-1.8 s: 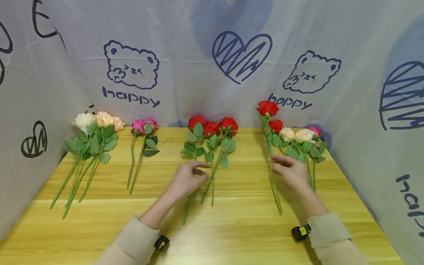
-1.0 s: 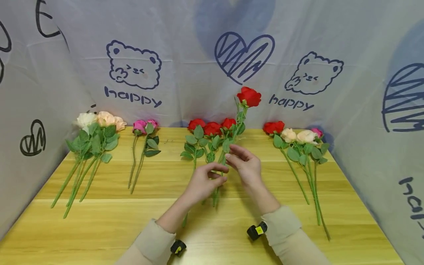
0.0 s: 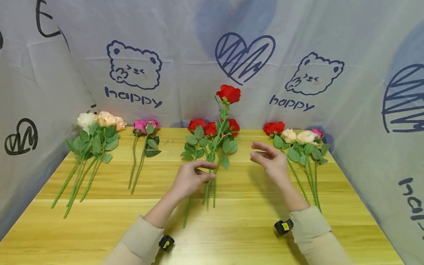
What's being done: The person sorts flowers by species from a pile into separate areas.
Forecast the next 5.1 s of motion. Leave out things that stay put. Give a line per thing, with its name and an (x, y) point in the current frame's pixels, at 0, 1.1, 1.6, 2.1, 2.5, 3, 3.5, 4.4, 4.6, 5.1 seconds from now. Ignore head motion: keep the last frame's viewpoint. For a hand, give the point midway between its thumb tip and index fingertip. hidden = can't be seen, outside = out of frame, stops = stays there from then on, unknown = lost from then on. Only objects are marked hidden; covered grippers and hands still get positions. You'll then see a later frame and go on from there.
red rose with leafy stem: (220, 132) (210, 146) stops
red rose with few leaves: (284, 152) (284, 152) (283, 157) (279, 143) (263, 133) (240, 131) (231, 132) (198, 148) (197, 151) (197, 152)
left hand: (214, 170) (203, 179) (203, 180) (210, 170) (231, 164) (233, 169) (225, 168) (195, 179) (195, 183) (195, 186)
right hand: (250, 147) (284, 168) (279, 169) (271, 159) (252, 150) (232, 150) (231, 151) (297, 161) (304, 163) (309, 171)

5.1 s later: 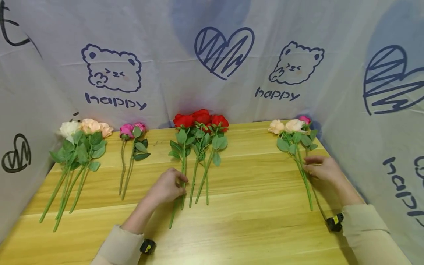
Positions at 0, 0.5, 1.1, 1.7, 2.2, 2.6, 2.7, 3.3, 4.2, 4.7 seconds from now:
red rose with few leaves: (184, 152) (180, 155) (172, 158) (182, 148) (189, 150) stops
pink rosebud with long stem: (306, 156) (306, 156) (306, 156) (302, 160) (303, 160) (302, 158) (302, 158) (301, 139) (210, 140) (195, 142)
left hand: (186, 185) (196, 173) (186, 166) (187, 162) (191, 167) (190, 166) (190, 166) (193, 153) (209, 164) (203, 168)
right hand: (298, 161) (300, 163) (298, 164) (298, 165) (298, 165) (298, 164) (298, 163) (293, 147) (215, 143) (203, 147)

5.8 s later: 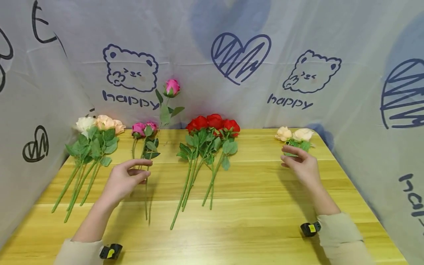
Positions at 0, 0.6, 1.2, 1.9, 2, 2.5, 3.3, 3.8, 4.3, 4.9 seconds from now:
pink rosebud with long stem: (156, 135) (133, 153) (132, 159) (126, 160) stops
cream rose with bare stem: (305, 148) (305, 148) (305, 148) (311, 165) (314, 164) (305, 147) (244, 136) (225, 141) (221, 136) (171, 126)
left hand: (153, 165) (130, 180) (129, 186) (130, 186) (130, 183) (150, 151) (220, 164) (220, 172) (213, 170) (170, 162)
right hand: (277, 151) (309, 166) (304, 171) (306, 170) (307, 169) (294, 153) (237, 146) (222, 149) (224, 146) (273, 150)

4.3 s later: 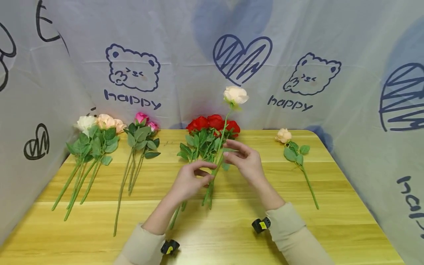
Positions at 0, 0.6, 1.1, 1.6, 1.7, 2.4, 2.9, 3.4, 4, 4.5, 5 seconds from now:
cream rose with bare stem: (223, 135) (174, 124) (113, 133) (87, 150) stops
peach rose with leafy stem: (299, 161) (299, 161) (299, 161) (299, 161) (299, 161) (297, 162) (286, 156) (268, 140) (237, 129) (221, 133) (210, 127)
left hand: (214, 170) (171, 162) (118, 165) (92, 172) (90, 175) (90, 177) (106, 154) (170, 150) (218, 166) (214, 169) (204, 167)
right hand: (224, 147) (273, 151) (297, 169) (297, 175) (297, 176) (296, 176) (284, 167) (260, 158) (231, 148) (218, 149) (207, 148)

